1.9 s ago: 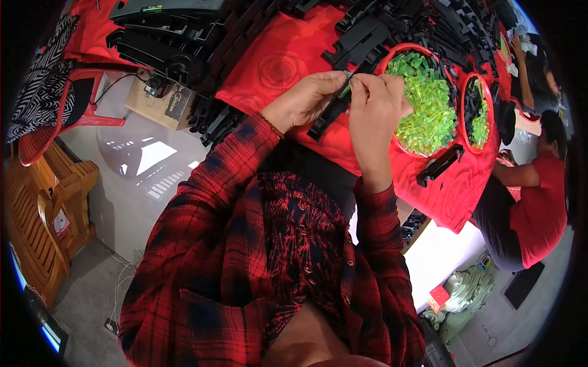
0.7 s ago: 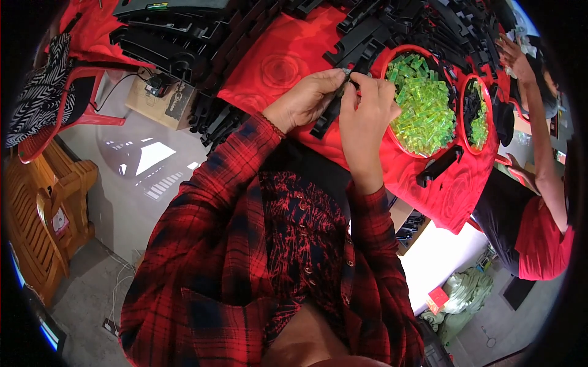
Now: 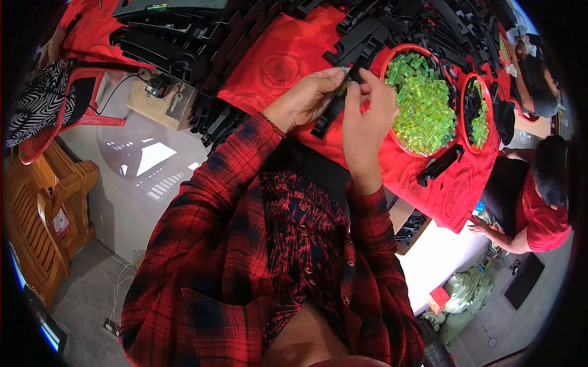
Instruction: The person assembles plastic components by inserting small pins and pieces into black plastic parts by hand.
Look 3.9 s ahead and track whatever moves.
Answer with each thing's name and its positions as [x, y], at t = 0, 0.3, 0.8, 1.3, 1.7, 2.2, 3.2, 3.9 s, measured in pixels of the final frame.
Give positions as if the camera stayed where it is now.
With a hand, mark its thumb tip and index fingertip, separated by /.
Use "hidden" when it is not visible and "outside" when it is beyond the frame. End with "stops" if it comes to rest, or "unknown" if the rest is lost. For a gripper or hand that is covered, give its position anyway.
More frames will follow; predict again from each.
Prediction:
long black plastic housing: [345, 89] [345, 87] [346, 89] [348, 89] [347, 90] [345, 91] [331, 130] [318, 147]
left hand: [340, 74]/[356, 74] [338, 72]/[354, 68] [343, 77]/[360, 72] [343, 76]/[360, 73] [343, 76]/[360, 74] [341, 72]/[358, 78] [327, 117]/[342, 123] [313, 131]/[328, 138]
right hand: [347, 88]/[354, 78] [349, 85]/[372, 77] [346, 84]/[370, 72] [348, 82]/[365, 77] [348, 85]/[365, 79] [351, 91]/[364, 72] [333, 135]/[336, 125] [321, 153]/[326, 141]

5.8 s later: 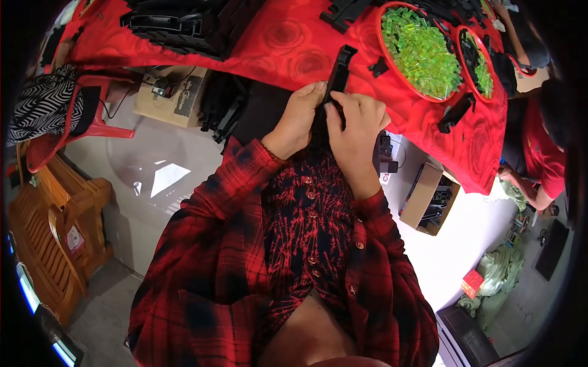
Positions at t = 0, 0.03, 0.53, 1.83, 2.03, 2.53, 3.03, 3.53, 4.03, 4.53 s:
long black plastic housing: [330, 97] [330, 98] [333, 99] [341, 102] [345, 102] [350, 101] [343, 96] [340, 99] [339, 100] [338, 106]
left hand: [321, 82]/[335, 90] [321, 82]/[335, 90] [327, 83]/[343, 90] [338, 111]/[353, 96] [344, 106]/[354, 91] [352, 106]/[357, 85] [345, 101]/[350, 84] [342, 104]/[352, 83] [329, 84]/[352, 85] [329, 88]/[347, 81]
right hand: [334, 107]/[337, 96] [333, 107]/[337, 96] [352, 94]/[351, 85] [353, 113]/[350, 93] [353, 114]/[350, 95] [359, 117]/[356, 96] [356, 107]/[373, 87] [343, 102]/[351, 88] [339, 105]/[357, 82] [337, 103]/[353, 91]

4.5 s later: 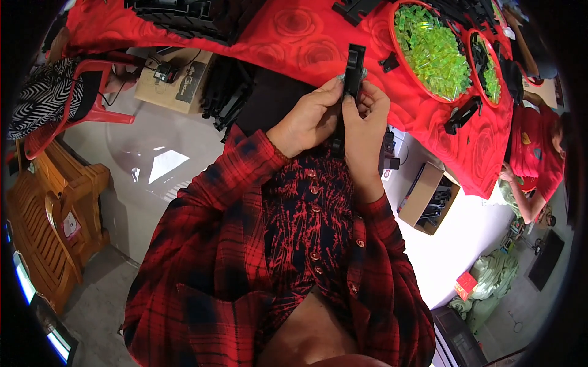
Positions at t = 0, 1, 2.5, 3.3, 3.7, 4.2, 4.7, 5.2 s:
left hand: [339, 80]/[358, 75] [341, 80]/[361, 82] [336, 78]/[359, 77] [342, 80]/[359, 71] [336, 72]/[359, 72] [334, 72]/[360, 74] [335, 73]/[361, 78] [326, 60]/[359, 73]
right hand: [347, 96]/[363, 85] [342, 103]/[347, 93] [364, 99]/[352, 86] [341, 106]/[351, 88] [347, 92]/[351, 82] [347, 90]/[347, 84] [343, 95]/[346, 85] [340, 97]/[343, 84]

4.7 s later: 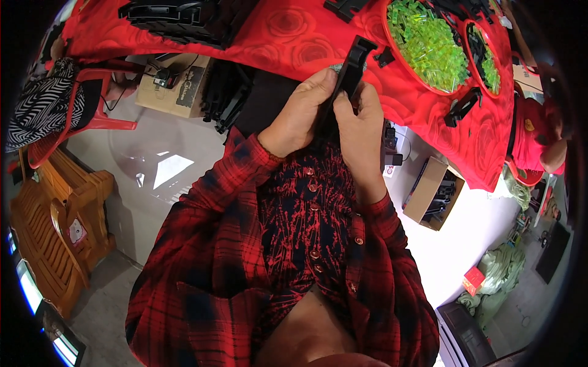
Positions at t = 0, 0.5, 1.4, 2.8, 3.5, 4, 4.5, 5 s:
long black plastic housing: [341, 93] [339, 90] [339, 94] [336, 91] [325, 95] [325, 104] stops
left hand: [329, 70]/[355, 74] [319, 58]/[353, 69] [331, 67]/[355, 75] [324, 65]/[351, 74] [318, 66]/[342, 74] [320, 71]/[343, 82] [321, 73]/[344, 79] [319, 73]/[339, 79]
right hand: [339, 91]/[341, 82] [335, 94]/[338, 81] [339, 99]/[338, 89] [333, 103]/[341, 84] [375, 72]/[387, 55] [361, 76]/[366, 56] [380, 73]/[381, 61] [371, 67]/[376, 60]

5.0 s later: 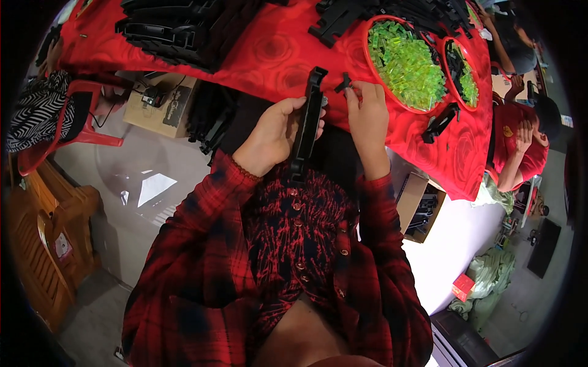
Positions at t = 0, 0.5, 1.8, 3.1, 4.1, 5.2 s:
long black plastic housing: [308, 124] [304, 123] [302, 122] [314, 120] [324, 125] [325, 121]
left hand: [302, 97]/[321, 103] [309, 100]/[322, 103] [323, 113]/[324, 105] [305, 96]/[325, 101] [313, 112]/[331, 112] [326, 125]/[324, 125]
right hand: [352, 90]/[357, 83] [350, 91]/[356, 90] [338, 108]/[327, 99] [326, 108]/[324, 105] [332, 111]/[336, 111] [338, 118]/[338, 111]

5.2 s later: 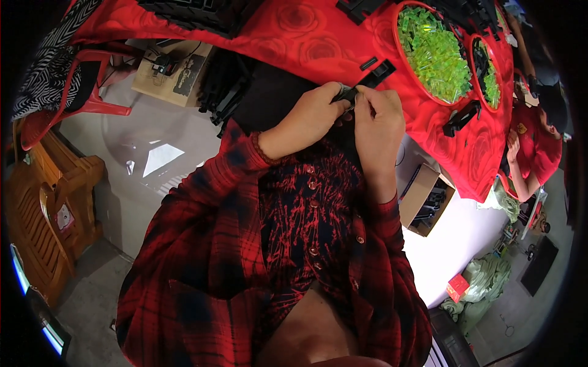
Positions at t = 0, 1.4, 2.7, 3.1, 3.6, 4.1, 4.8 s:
long black plastic housing: [347, 99] [356, 96] [358, 101] [367, 106] [374, 103] [369, 107] [359, 66]
left hand: [348, 104]/[346, 103] [356, 101]/[355, 102] [366, 99]/[366, 106] [356, 124]/[378, 106] [361, 114]/[369, 114] [346, 111]/[351, 109] [348, 75]/[351, 79]
right hand: [361, 97]/[362, 91] [382, 86]/[386, 72] [382, 87]/[390, 73] [399, 89]/[400, 74] [402, 89]/[406, 74] [412, 95]/[418, 82] [404, 102]/[409, 95]

